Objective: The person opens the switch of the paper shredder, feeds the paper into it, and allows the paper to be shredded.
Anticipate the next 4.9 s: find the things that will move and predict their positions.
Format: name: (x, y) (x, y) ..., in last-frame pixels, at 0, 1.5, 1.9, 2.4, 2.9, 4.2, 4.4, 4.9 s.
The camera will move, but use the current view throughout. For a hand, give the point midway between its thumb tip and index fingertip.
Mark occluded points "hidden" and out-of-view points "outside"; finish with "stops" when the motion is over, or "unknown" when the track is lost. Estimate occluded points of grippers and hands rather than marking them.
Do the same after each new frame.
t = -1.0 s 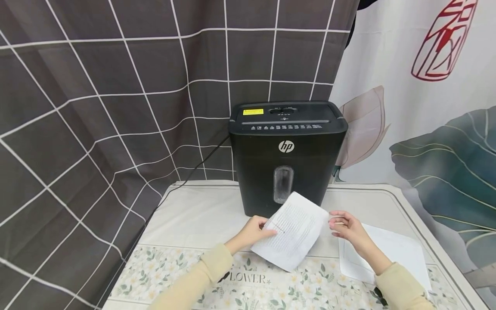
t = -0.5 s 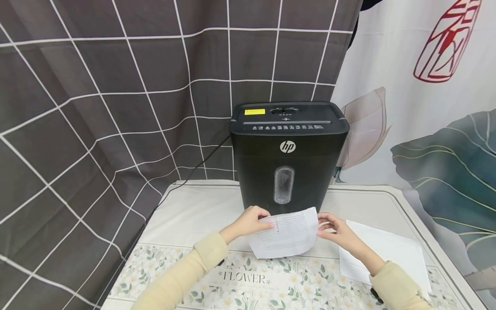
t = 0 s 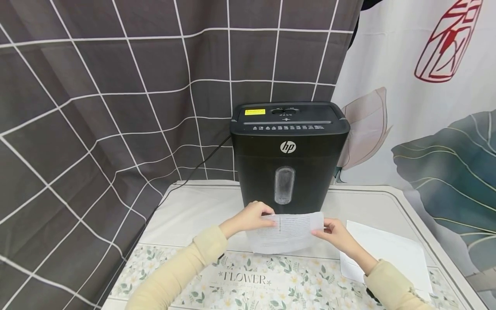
paper sheet with printed text: (285, 232) (294, 170) (294, 145) (292, 94) (290, 89) (287, 108) (288, 111) (287, 117)
left hand: (279, 225) (265, 176) (261, 148) (255, 101) (254, 95) (255, 116) stops
right hand: (315, 229) (331, 173) (336, 145) (340, 103) (338, 97) (331, 118) (332, 117) (329, 110)

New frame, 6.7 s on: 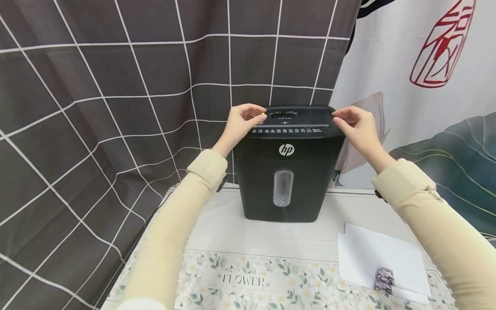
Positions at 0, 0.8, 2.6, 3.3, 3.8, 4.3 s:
white paper sheet with small picture: (384, 259) (384, 259) (379, 257) (378, 252) (370, 245) (356, 247)
left hand: (269, 113) (311, 178) (352, 252) (344, 246) (350, 252) (330, 250)
right hand: (340, 115) (388, 164) unknown

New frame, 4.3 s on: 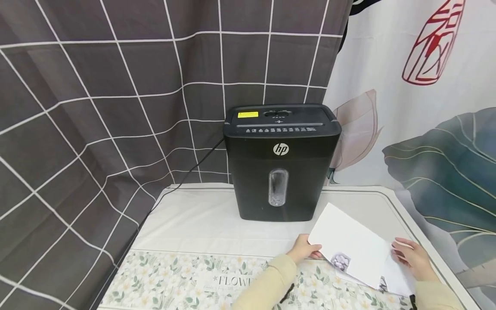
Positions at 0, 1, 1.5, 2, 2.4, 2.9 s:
white paper sheet with small picture: (351, 245) (300, 274) (289, 269) (286, 253) (291, 230) (288, 208)
left hand: (326, 249) (288, 246) (288, 237) (281, 231) (261, 226) (253, 202)
right hand: (395, 243) (309, 234) (296, 247) (302, 237) (312, 222) (316, 203)

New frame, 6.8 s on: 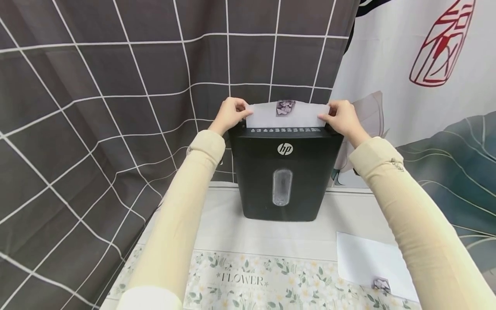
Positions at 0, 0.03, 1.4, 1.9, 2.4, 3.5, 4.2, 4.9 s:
left hand: (254, 111) (254, 111) (261, 115) (263, 113) (267, 124) (312, 211) (327, 245) (338, 258)
right hand: (328, 115) (327, 115) (320, 112) (330, 113) (345, 126) (387, 199) (412, 256) unknown

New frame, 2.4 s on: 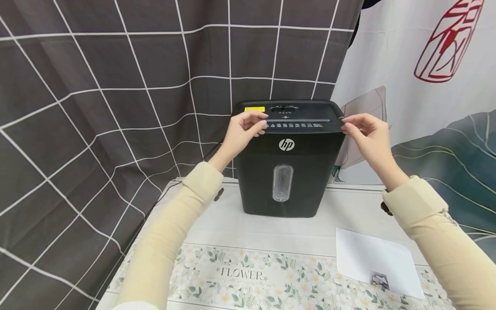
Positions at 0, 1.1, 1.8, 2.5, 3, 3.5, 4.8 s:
white paper sheet with small picture: (377, 262) (377, 262) (377, 262) (371, 261) (369, 260) (366, 252) (319, 213)
left hand: (269, 119) (313, 208) (327, 242) (338, 254) (338, 256) (327, 236) (308, 201)
right hand: (348, 122) (388, 196) (411, 253) unknown

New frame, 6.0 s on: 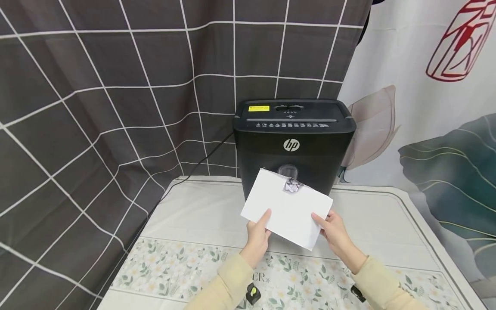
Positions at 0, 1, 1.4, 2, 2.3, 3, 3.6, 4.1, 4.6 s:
white paper sheet with small picture: (287, 208) (295, 196) (292, 171) (291, 124) (293, 93) (292, 94) (297, 97) (296, 104) (296, 108)
left hand: (270, 209) (262, 199) (256, 178) (252, 130) (249, 99) (253, 96) (258, 100) (258, 108) (259, 113)
right hand: (319, 212) (329, 191) (331, 165) (339, 121) (344, 92) (341, 89) (345, 95) (342, 106) (342, 111)

